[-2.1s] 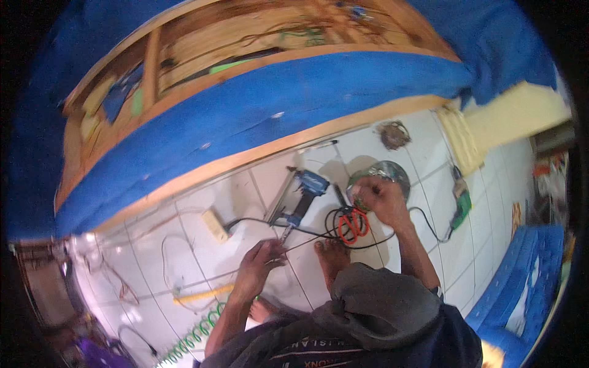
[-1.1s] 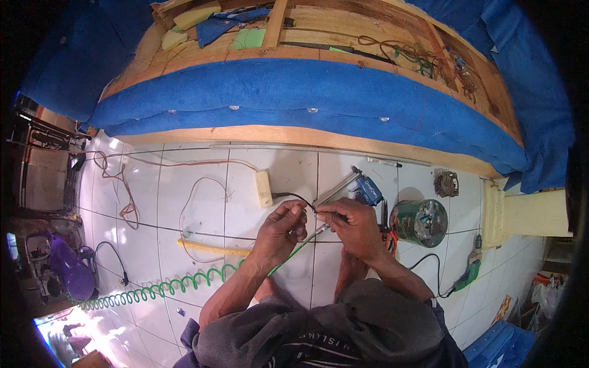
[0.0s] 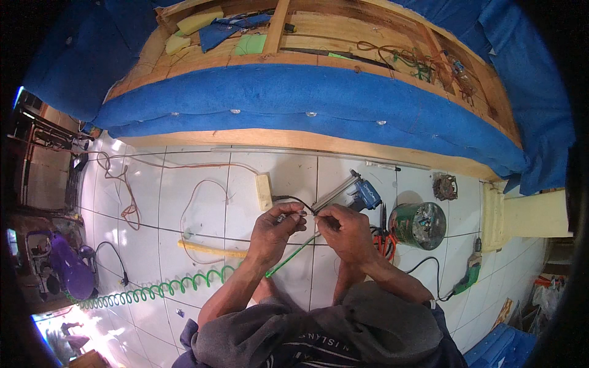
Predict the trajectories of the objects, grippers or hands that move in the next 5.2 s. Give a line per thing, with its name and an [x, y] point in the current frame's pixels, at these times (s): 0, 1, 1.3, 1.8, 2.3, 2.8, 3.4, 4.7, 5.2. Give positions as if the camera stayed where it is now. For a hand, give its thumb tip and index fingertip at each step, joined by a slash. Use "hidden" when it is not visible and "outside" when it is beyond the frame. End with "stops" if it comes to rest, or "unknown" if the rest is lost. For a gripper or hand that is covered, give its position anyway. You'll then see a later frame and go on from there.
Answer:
crystal upholstery button: [302, 213] [303, 213] [304, 213] [304, 213] [305, 215] [307, 217] [304, 214] [310, 224] [309, 215]
crystal upholstery button: [281, 218] [281, 218] [281, 218] [280, 218] hidden hidden hidden [327, 295] [327, 295]
left hand: [296, 217]/[300, 208] [297, 217]/[301, 207] [299, 217]/[298, 204] [299, 217]/[297, 204] [303, 223]/[297, 201] [306, 221]/[310, 216] [299, 214]/[301, 216] [308, 225]/[306, 231] [303, 216]/[309, 219]
right hand: [321, 221]/[323, 218] [322, 220]/[325, 217] [321, 222]/[325, 217] [321, 221]/[325, 218] [310, 226]/[306, 210] [314, 216]/[311, 214] [326, 216]/[321, 218] [322, 230]/[318, 218] [326, 229]/[322, 223]

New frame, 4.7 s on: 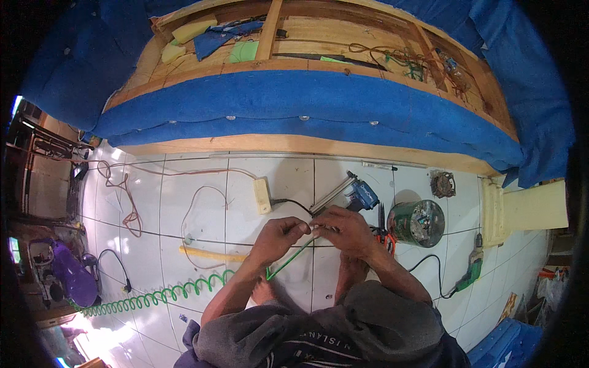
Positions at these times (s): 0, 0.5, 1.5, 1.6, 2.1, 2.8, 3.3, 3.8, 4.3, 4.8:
crystal upholstery button: [329, 296] [329, 296] [329, 296] [329, 296] [329, 296] [329, 296] [329, 296] [329, 296] [326, 280] [323, 264]
fine copper wire strand: [312, 226] [311, 218] [309, 219] [309, 219] [311, 218] [312, 227] hidden hidden hidden [397, 101]
left hand: [305, 227]/[305, 233] [301, 218]/[307, 221] [304, 220]/[306, 220] [306, 222]/[307, 219] [307, 225]/[306, 219] [306, 226]/[304, 224] [286, 212]/[283, 213] [283, 212]/[278, 208] [323, 298]/[327, 290] [318, 270]/[318, 262]
right hand: [320, 232]/[316, 219] [324, 230]/[320, 224] [316, 225]/[315, 215] [315, 225]/[315, 217] [318, 223]/[318, 216] [317, 229]/[313, 229] [317, 218]/[317, 203] [337, 177]/[340, 165] [407, 173]/[408, 159] [441, 219]/[442, 215]

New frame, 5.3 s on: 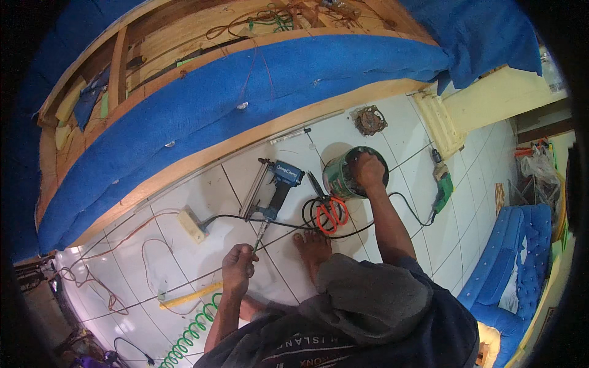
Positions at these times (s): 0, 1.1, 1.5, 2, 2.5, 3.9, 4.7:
left hand: [246, 246]/[252, 248] [264, 241]/[277, 246] [248, 242]/[258, 251] [251, 245]/[256, 257] [257, 244]/[264, 254] [259, 240]/[272, 249] [168, 241]/[166, 238]
right hand: [360, 162]/[362, 162] [334, 193]/[330, 194] [344, 167]/[344, 160] [347, 164]/[353, 158] [358, 175]/[357, 175] [357, 163]/[355, 165] [290, 227]/[286, 221]

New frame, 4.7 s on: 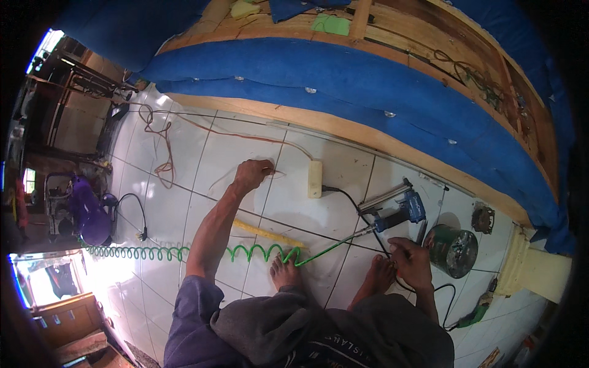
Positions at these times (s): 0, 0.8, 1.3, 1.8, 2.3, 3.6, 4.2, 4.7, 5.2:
thin copper wire bundle: [235, 171] [293, 192] [298, 179] [451, 206] [475, 227] stops
fine copper wire strand: hidden hidden hidden hidden [347, 192] [355, 205] [355, 204] [357, 206] [357, 209]
left hand: [273, 169]/[272, 166] [349, 210]/[346, 209] [320, 185]/[321, 190] [144, 164]/[151, 167] [339, 189]/[339, 191] [328, 189]/[333, 191] [337, 195]/[338, 197] stops
right hand: [393, 249]/[392, 241] [353, 216]/[351, 214] [385, 203]/[384, 201] [488, 211]/[489, 211] [357, 226]/[371, 181] [362, 216]/[365, 214] [362, 216]/[365, 214] [365, 216]/[368, 218] [360, 217]/[362, 216]

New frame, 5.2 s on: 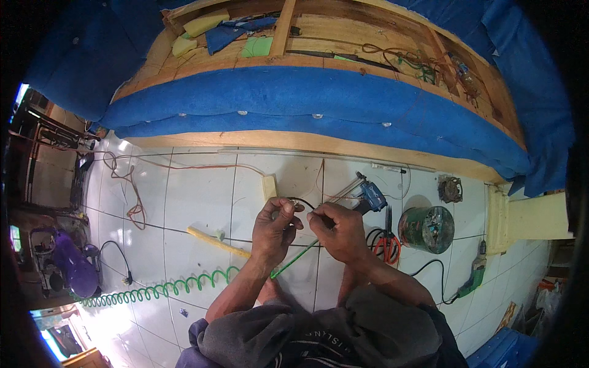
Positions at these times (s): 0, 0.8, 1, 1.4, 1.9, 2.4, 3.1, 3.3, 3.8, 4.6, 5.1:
crystal upholstery button: [284, 223] [285, 220] [269, 214] hidden hidden hidden hidden [251, 227] [278, 221] hidden hidden
fine copper wire strand: [307, 210] [310, 208] [309, 208] [314, 220] [311, 212] [316, 218] [308, 217] [306, 217] [300, 217] [299, 217] hidden
left hand: [289, 204]/[289, 205] [305, 213]/[304, 215] [285, 204]/[285, 201] [300, 229]/[300, 223] [302, 216]/[303, 212] [312, 223]/[312, 215] [202, 203]/[206, 202] [256, 206]/[261, 206] [294, 212]/[294, 208] [295, 217]/[297, 217] [287, 223]/[291, 219]
right hand: [311, 216]/[314, 216] [317, 208]/[314, 204] [326, 209]/[325, 204] [334, 220]/[330, 215] [323, 230]/[321, 223] [323, 225]/[324, 218] [385, 184]/[386, 175] [311, 222]/[307, 209] [303, 222]/[304, 214] [305, 224]/[305, 218] [321, 235]/[318, 241]

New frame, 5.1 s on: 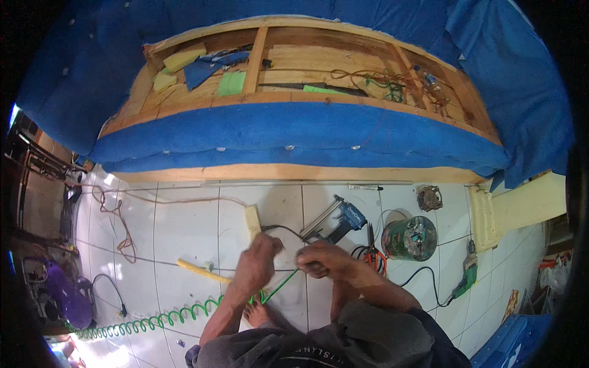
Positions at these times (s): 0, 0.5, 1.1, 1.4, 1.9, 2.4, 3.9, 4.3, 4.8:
thin copper wire bundle: [391, 211] [391, 211] [391, 211] [391, 211] [387, 220] [371, 212] [295, 239] [211, 237] [221, 246]
crystal upholstery button: hidden [248, 241] [249, 259] [261, 270] [292, 273] hidden hidden hidden hidden
left hand: [271, 250]/[274, 245] [258, 237]/[258, 235] [251, 236]/[261, 236] [267, 249]/[276, 251] [299, 254]/[306, 260] [301, 257]/[307, 262] [281, 238]/[283, 242] [168, 234]/[175, 237] [171, 241]/[175, 240]
right hand: [304, 257]/[302, 264] [289, 245]/[287, 226] [323, 124]/[325, 105] [381, 166]/[386, 157] [372, 238]/[377, 239] [367, 228]/[370, 228] [302, 236]/[302, 235] [422, 194]/[426, 192] [432, 185]/[430, 180]

